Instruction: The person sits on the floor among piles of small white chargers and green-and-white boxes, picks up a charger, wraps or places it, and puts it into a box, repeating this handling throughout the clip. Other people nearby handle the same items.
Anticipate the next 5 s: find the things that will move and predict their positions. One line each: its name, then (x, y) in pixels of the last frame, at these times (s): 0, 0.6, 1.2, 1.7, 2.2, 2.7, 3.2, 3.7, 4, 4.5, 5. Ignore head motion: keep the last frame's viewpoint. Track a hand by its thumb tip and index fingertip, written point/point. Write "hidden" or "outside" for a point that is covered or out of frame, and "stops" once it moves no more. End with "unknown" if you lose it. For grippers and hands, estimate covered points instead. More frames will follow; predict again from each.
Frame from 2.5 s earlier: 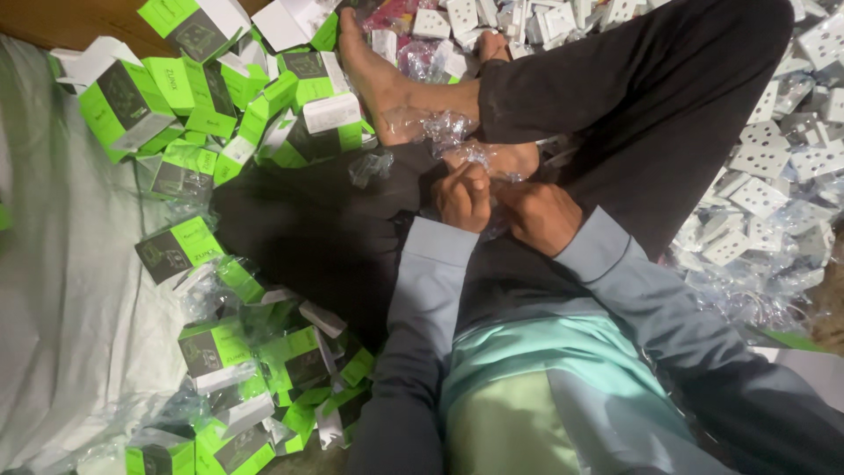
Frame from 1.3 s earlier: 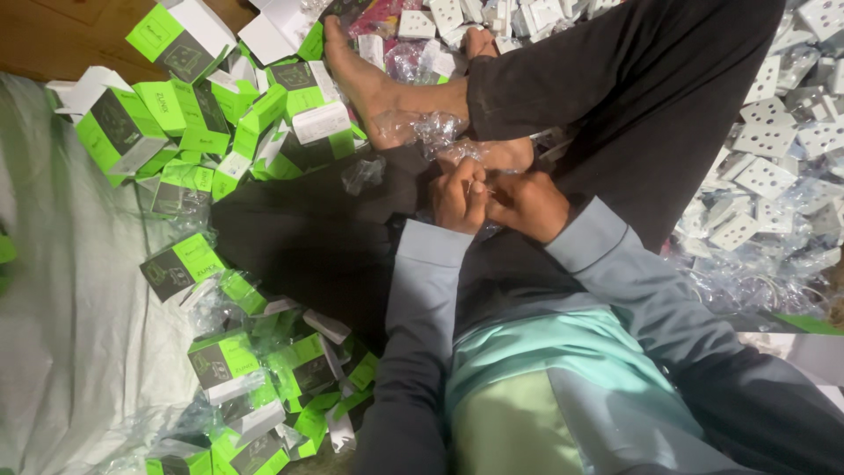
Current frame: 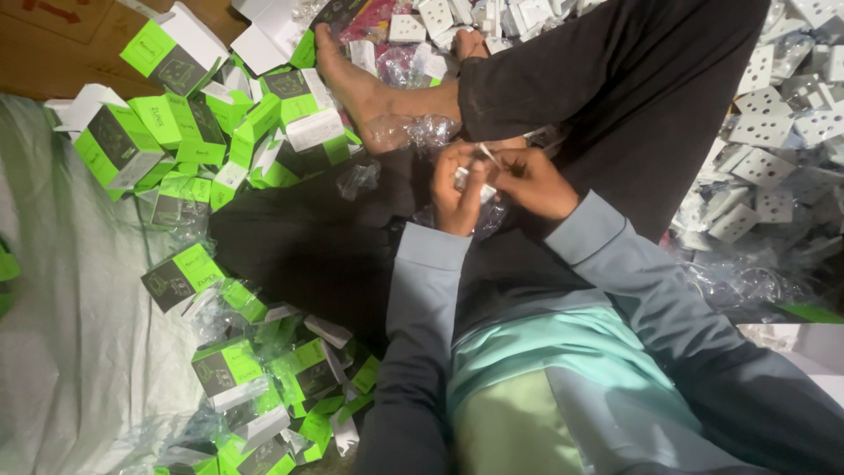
small white socket module: (472, 183) (484, 166) (468, 166) (491, 184) (447, 175) (467, 167) (476, 172) (483, 174) (478, 175) (471, 164) (465, 152)
small thin screwdriver: (492, 157) hidden hidden (553, 122) (543, 128) (533, 133) (524, 139) hidden hidden hidden hidden
clear plastic wrapper: hidden hidden (495, 161) (519, 179) hidden hidden hidden (495, 165) (533, 125) hidden hidden
left hand: (478, 167)/(472, 149) (483, 166)/(484, 151) (452, 159)/(448, 154) (481, 188)/(489, 163) (439, 168)/(449, 152) (471, 173)/(469, 130) (480, 168)/(481, 140) (486, 180)/(494, 147) (477, 190)/(482, 143) (475, 171)/(475, 135) (456, 148)/(459, 125)
right hand: (487, 178)/(480, 176) (511, 142)/(510, 145) (514, 136)/(514, 150) (543, 113)/(539, 131) (491, 168)/(500, 135) (484, 179)/(487, 152) (496, 167)/(498, 173) (510, 149)/(512, 153) (550, 108)/(548, 117) (481, 179)/(484, 152) (633, 226)/(644, 197)

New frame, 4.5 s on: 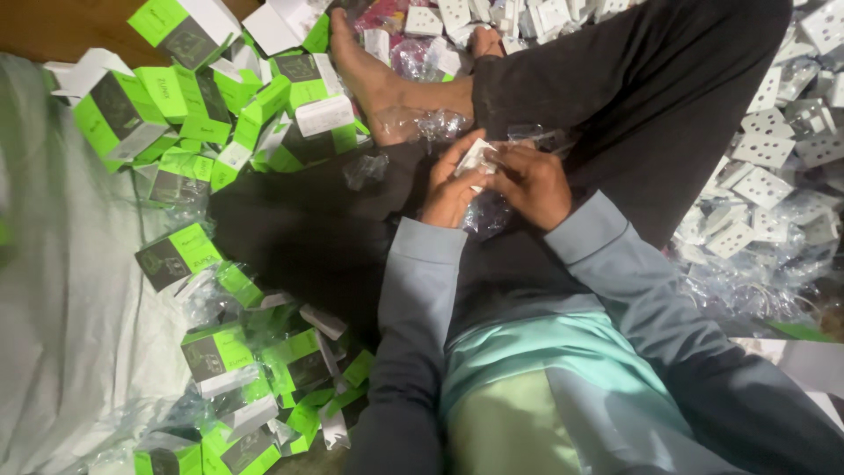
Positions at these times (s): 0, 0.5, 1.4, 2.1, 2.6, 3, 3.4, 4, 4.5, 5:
small white socket module: hidden hidden hidden hidden hidden hidden (796, 40) (452, 163) (461, 175) (445, 172)
left hand: (480, 170)/(482, 134) (461, 146)/(465, 123) (432, 135)/(467, 125) (441, 138)/(465, 131) (449, 139)/(464, 133) (457, 137)/(469, 129) (470, 142)/(475, 132) (432, 136)/(448, 135) (442, 139)/(460, 156) (418, 137)/(443, 154)
right hand: (486, 178)/(491, 151) (645, 230)/(659, 202) (530, 20)/(541, 13) (728, 76)/outside (682, 93)/(706, 63) (703, 83)/(714, 87) (795, 35)/(781, 54) (472, 188)/(467, 170) (484, 170)/(481, 151) (476, 197)/(466, 183)

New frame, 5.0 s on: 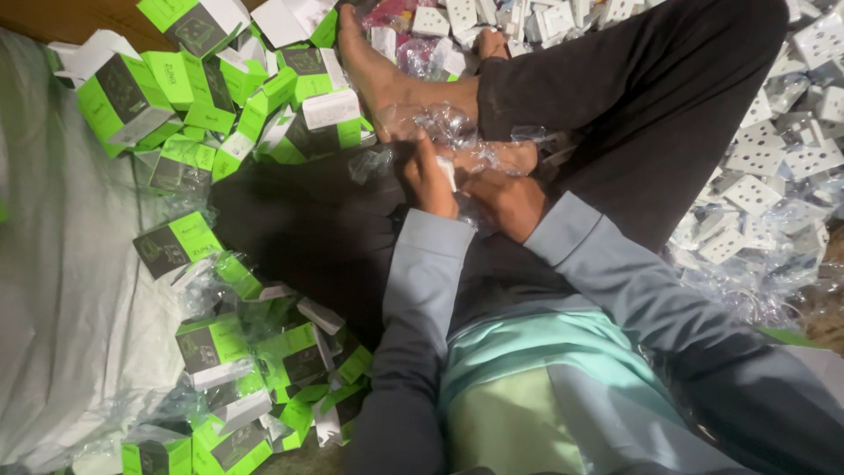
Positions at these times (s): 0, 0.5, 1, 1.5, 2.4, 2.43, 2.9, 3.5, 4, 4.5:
small white socket module: (446, 173) (455, 175) (462, 179) (472, 168) (493, 153) (493, 152) (478, 151) (456, 148) (477, 159) (471, 156)
clear plastic wrapper: hidden hidden hidden (485, 157) (504, 143) (504, 142) (506, 135) (509, 128) (511, 122) hidden
left hand: (420, 137)/(444, 155) (446, 151)/(456, 156) (452, 160)/(464, 168) (460, 154)/(469, 147) (501, 166)/(494, 153) (503, 166)/(496, 154) (485, 160)/(474, 132) (473, 153)/(457, 134) (481, 169)/(482, 141) (489, 160)/(486, 136)
right hand: (477, 198)/(467, 183) (467, 197)/(469, 183) (474, 188)/(474, 181) (492, 159)/(491, 152) (516, 130)/(506, 145) (517, 129)/(507, 143) (525, 116)/(515, 136) (477, 153)/(483, 146) (490, 149)/(489, 152) (489, 143)/(485, 148)

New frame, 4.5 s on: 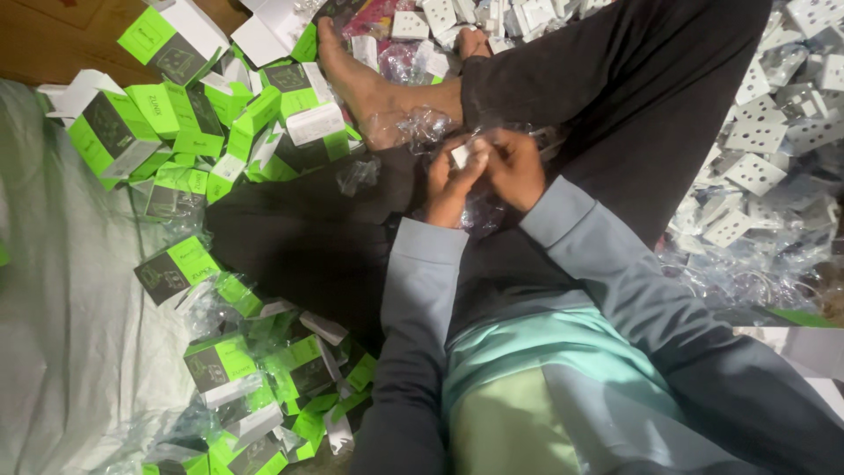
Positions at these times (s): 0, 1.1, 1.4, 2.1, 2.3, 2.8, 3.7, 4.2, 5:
small white socket module: (463, 156) (464, 162) (457, 164) (478, 142) (468, 157) (427, 166) (455, 162) (451, 166) hidden
left hand: (481, 158)/(476, 135) (471, 158)/(469, 138) (440, 152)/(458, 130) (484, 154)/(479, 129) (471, 156)/(470, 132) (410, 146)/(424, 135) (442, 145)/(447, 123) (427, 143)/(436, 131) (417, 150)/(435, 130)
right hand: (480, 141)/(477, 146) (479, 134)/(489, 136) (459, 159)/(469, 145) (501, 105)/(496, 116) (507, 97)/(502, 108) (477, 164)/(475, 140) (506, 90)/(509, 70) (434, 154)/(431, 129) (752, 26)/(782, 33)

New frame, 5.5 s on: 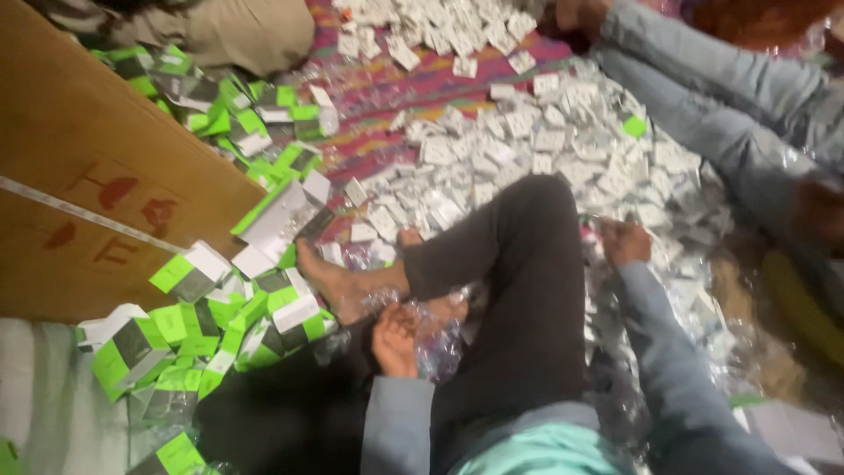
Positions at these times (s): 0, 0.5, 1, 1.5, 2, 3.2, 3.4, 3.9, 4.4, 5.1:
small white socket module: hidden (420, 303) (410, 322) (415, 320) (424, 325) (421, 330) (409, 339) (406, 339) (424, 328) (438, 330)
small thin screwdriver: hidden hidden hidden hidden hidden (430, 323) (431, 318) (433, 307) (435, 297) (468, 267)
left hand: (381, 317)/(396, 300) (402, 308)/(421, 294) (393, 311)/(398, 306) (400, 315)/(397, 303) (408, 313)/(411, 311) (403, 315)/(416, 319) (395, 317)/(401, 315) (391, 318)/(395, 316) (418, 322)/(414, 315) (431, 329)/(427, 320)
right hand: (594, 208)/(604, 214) (432, 310)/(434, 308) (441, 325)/(432, 312) (444, 335)/(422, 318) (452, 337)/(422, 317) (434, 333)/(433, 324) (426, 341)/(422, 330) (412, 346)/(413, 330) (424, 316)/(429, 318) (449, 279)/(455, 278)

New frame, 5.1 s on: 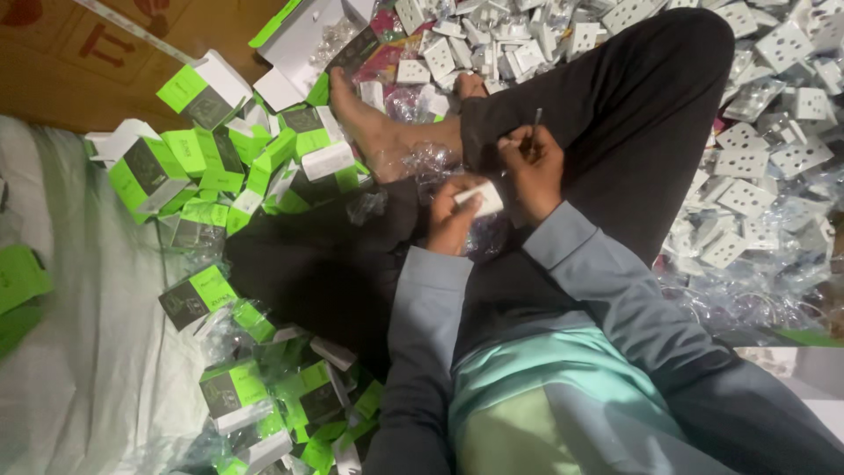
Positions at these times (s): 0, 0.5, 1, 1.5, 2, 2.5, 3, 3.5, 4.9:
small white socket module: (481, 199) (451, 188) (454, 195) (463, 192) (468, 197) (459, 205) (465, 205) (470, 208) (470, 198)
small thin screwdriver: (534, 132) (484, 183) (480, 186) (490, 170) (483, 162) (510, 153) (482, 177) (490, 166) (534, 161)
left hand: (475, 196)/(471, 186) (455, 179)/(452, 173) (448, 176)/(449, 178) (447, 172)/(461, 178) (449, 175)/(462, 180) (439, 175)/(455, 193) (453, 174)/(465, 183) (461, 183)/(463, 190) (487, 203)/(481, 192)
right hand: (507, 142)/(515, 142) (480, 192)/(480, 188) (474, 199)/(481, 203) (479, 180)/(485, 188) (470, 178)/(469, 179) (502, 172)/(490, 161) (469, 188)/(473, 195) (475, 167)/(470, 179) (536, 135)/(529, 158)

